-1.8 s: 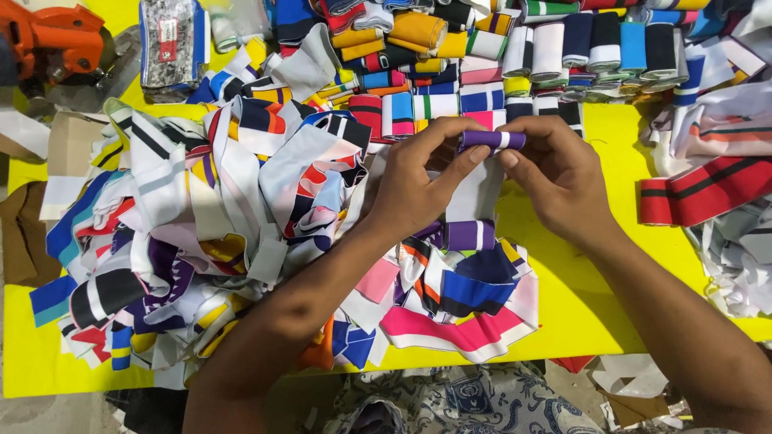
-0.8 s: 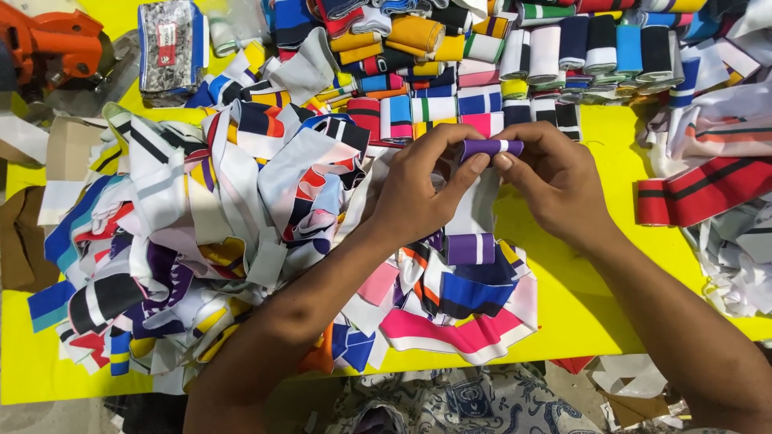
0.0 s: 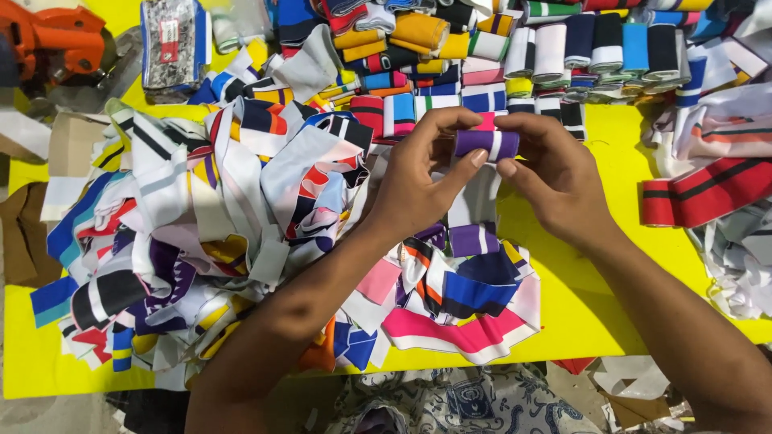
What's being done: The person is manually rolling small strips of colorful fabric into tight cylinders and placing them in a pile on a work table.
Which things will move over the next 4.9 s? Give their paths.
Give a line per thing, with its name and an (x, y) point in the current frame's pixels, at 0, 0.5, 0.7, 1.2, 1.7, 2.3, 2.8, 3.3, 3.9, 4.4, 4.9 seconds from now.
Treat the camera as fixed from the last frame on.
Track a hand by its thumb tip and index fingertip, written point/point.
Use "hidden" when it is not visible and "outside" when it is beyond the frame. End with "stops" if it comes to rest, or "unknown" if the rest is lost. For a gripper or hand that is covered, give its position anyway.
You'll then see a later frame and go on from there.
left hand: (479, 151)/(477, 115) (473, 140)/(473, 120) (473, 141)/(474, 120) (475, 147)/(484, 119) (478, 152)/(477, 113) (477, 165)/(478, 133) (483, 159)/(483, 120) (485, 160)/(480, 121) (487, 168)/(485, 138) (488, 169)/(489, 138) (486, 168)/(487, 126)
right hand: (508, 168)/(501, 125) (490, 165)/(495, 105) (497, 157)/(494, 115) (510, 158)/(505, 127) (504, 159)/(500, 124) (503, 163)/(494, 133) (511, 161)/(504, 130) (512, 161)/(508, 128) (506, 163)/(499, 139) (510, 159)/(504, 139) (514, 164)/(507, 136)

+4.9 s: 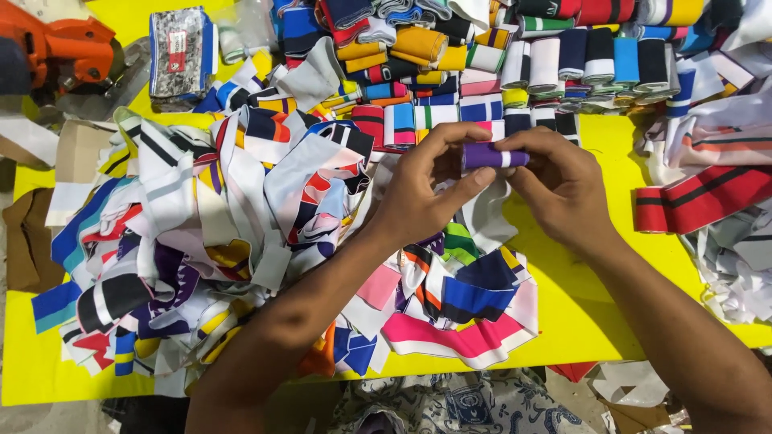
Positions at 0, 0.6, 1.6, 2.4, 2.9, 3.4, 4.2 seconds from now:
purple fabric strip with white stripe: (495, 158) (489, 153) (491, 155) (484, 153) (481, 144) (490, 154) (485, 157)
left hand: (484, 174)/(486, 134) (480, 169)/(479, 139) (483, 175)/(482, 140) (470, 163)/(481, 130) (475, 157)/(470, 132) (483, 170)/(483, 143) (475, 169)/(475, 125)
right hand: (512, 171)/(505, 145) (502, 168)/(500, 140) (507, 166)/(507, 137) (512, 158)/(501, 128) (489, 173)/(495, 117) (503, 168)/(500, 144) (505, 174)/(503, 147)

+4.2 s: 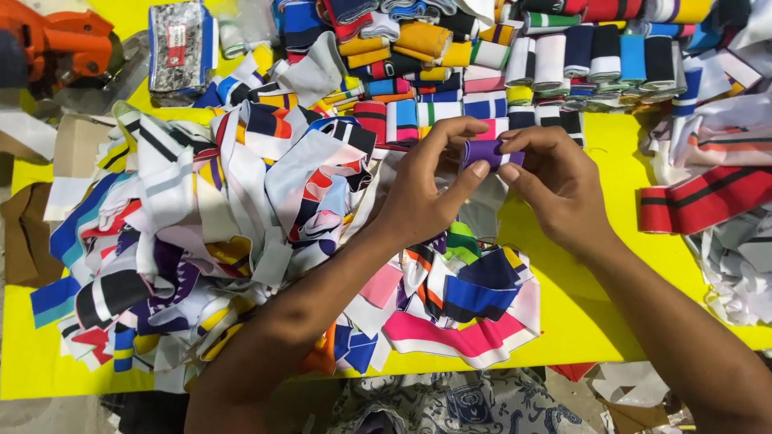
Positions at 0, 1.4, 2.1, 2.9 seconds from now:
left hand: (484, 166)/(484, 121) (490, 166)/(486, 137) (487, 162)/(482, 131) (498, 173)/(495, 153)
right hand: (512, 172)/(511, 144) (512, 162)/(517, 121) (508, 163)/(508, 119) (506, 159)/(508, 126)

